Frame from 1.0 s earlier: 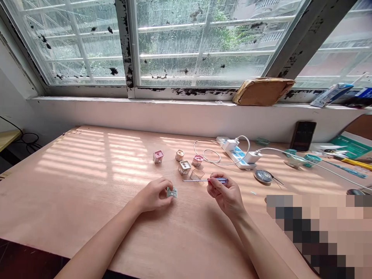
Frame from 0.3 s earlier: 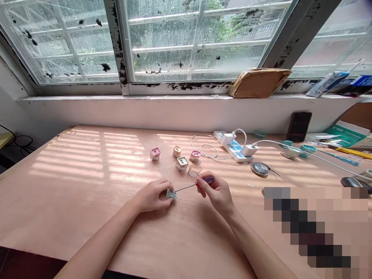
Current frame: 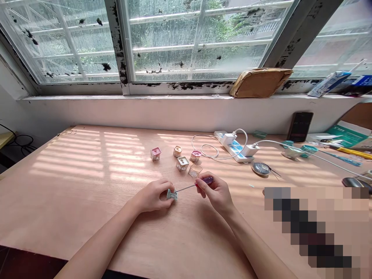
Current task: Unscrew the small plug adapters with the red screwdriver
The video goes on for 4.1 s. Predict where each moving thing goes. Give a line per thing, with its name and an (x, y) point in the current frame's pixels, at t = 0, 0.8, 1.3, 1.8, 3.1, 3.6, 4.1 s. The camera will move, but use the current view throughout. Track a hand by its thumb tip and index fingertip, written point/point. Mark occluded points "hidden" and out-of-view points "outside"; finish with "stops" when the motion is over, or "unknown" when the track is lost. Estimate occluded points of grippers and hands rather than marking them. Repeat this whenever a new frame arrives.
red and blue screwdriver: (198, 184) (197, 189) stops
right hand: (196, 178)/(198, 184) (195, 186)/(196, 192) (193, 186)/(195, 190) (194, 190)/(196, 195) (193, 188)/(198, 190) (194, 189)/(201, 194) (195, 190)/(201, 194)

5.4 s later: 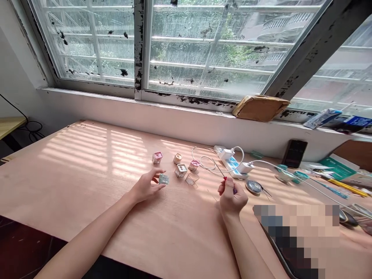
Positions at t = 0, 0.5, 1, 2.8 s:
red and blue screwdriver: (226, 179) (230, 183) (229, 182) (230, 207)
small teal plug adapter: (163, 179) hidden hidden (190, 208)
clear plastic cube shell: (191, 179) (191, 179) (192, 180) (188, 208)
left hand: (164, 185)/(164, 173) (188, 176)/(201, 176) (192, 175)/(200, 181) (189, 220)/(200, 205)
right hand: (229, 177)/(222, 183) (231, 178)/(225, 183) (229, 177)/(222, 181) (226, 195)/(222, 205)

